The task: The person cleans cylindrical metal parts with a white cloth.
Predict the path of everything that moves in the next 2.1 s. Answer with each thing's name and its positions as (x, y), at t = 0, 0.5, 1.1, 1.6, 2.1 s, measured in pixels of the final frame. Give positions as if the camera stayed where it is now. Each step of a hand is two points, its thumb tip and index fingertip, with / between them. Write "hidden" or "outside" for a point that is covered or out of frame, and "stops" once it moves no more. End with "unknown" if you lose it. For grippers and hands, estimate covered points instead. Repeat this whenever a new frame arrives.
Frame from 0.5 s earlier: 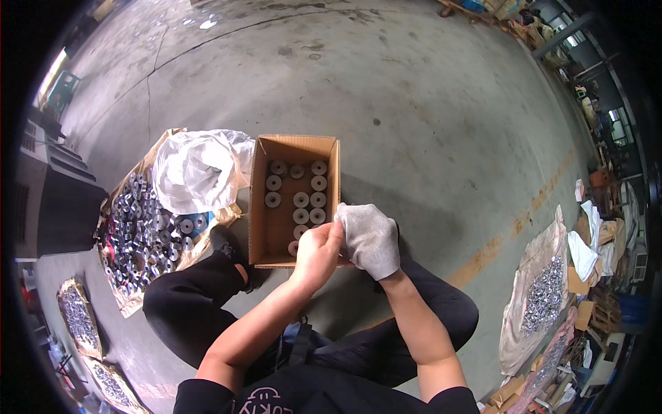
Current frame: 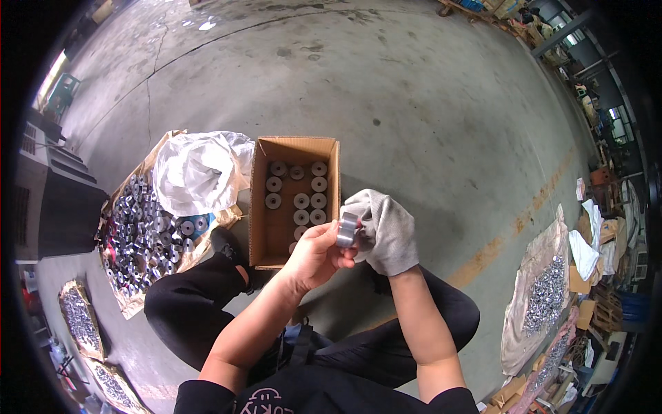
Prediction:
white cloth: (385, 230) (369, 238) (389, 231) (375, 234) (391, 201)
cylindrical metal part: (348, 230) (338, 243) (343, 235) (358, 250) (288, 188)
left hand: (341, 227)/(357, 224) (347, 230)/(356, 238) (330, 214)/(354, 236) (351, 234)/(362, 253) (304, 186)/(288, 185)
right hand: (350, 226)/(359, 216) (335, 248)/(335, 222) (351, 224)/(362, 218) (353, 215)/(354, 218) (378, 205)/(389, 189)

